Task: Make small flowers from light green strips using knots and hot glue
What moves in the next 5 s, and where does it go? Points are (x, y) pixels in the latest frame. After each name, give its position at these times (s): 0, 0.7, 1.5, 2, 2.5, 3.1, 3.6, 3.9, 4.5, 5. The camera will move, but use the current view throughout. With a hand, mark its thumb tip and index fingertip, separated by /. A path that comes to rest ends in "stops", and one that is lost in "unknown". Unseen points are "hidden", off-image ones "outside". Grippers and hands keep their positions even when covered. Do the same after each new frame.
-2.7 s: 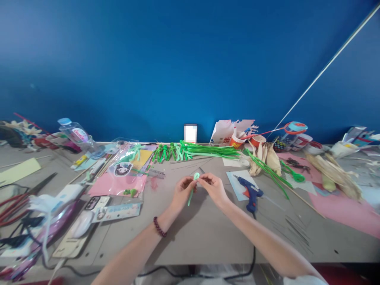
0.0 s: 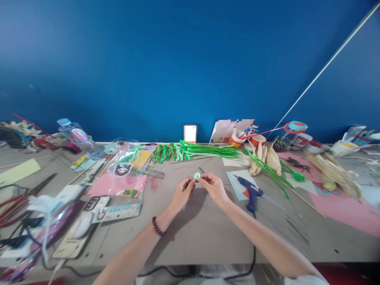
left hand: (196, 180)/(197, 185) (196, 184)/(196, 180) (196, 181)/(198, 181) (197, 180)/(197, 184) (194, 178)/(194, 188) (196, 179)/(196, 190) (197, 183)/(194, 178) (196, 180)/(196, 178) (197, 181)/(197, 183) (198, 183)/(194, 176)

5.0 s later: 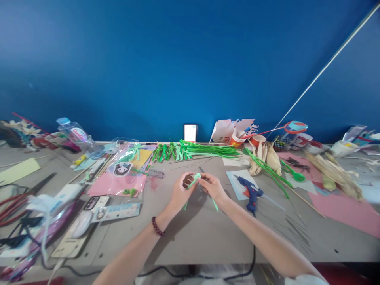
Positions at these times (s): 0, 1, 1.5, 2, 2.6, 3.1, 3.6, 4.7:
left hand: (198, 183)/(194, 176) (195, 179)/(195, 187) (193, 180)/(197, 185) (196, 184)/(196, 177) (196, 180)/(196, 179) (196, 180)/(197, 184) (197, 180)/(196, 180) (197, 181)/(196, 178)

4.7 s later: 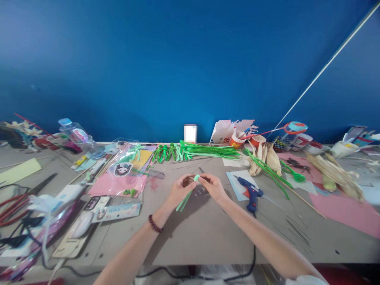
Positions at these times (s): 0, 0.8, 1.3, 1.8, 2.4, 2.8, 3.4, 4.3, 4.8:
left hand: (197, 182)/(196, 179) (196, 179)/(196, 178) (196, 181)/(195, 188) (197, 183)/(196, 177) (196, 180)/(196, 179) (195, 179)/(198, 182) (194, 184)/(196, 179) (194, 181)/(193, 189) (200, 187)/(197, 176)

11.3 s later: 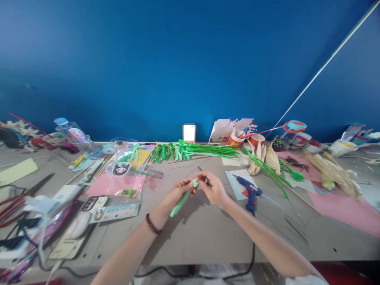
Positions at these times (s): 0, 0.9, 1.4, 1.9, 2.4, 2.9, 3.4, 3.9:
left hand: (195, 183)/(199, 184) (193, 182)/(194, 181) (196, 182)/(194, 180) (194, 182)/(193, 178) (195, 184)/(194, 179) (195, 184)/(196, 180) (197, 185)/(198, 181) (195, 183)/(194, 179)
right hand: (200, 181)/(197, 176) (196, 185)/(197, 173) (197, 185)/(198, 175) (198, 181)/(198, 179) (198, 180)/(199, 182) (198, 180)/(199, 183) (198, 182)/(200, 183) (199, 180)/(200, 179)

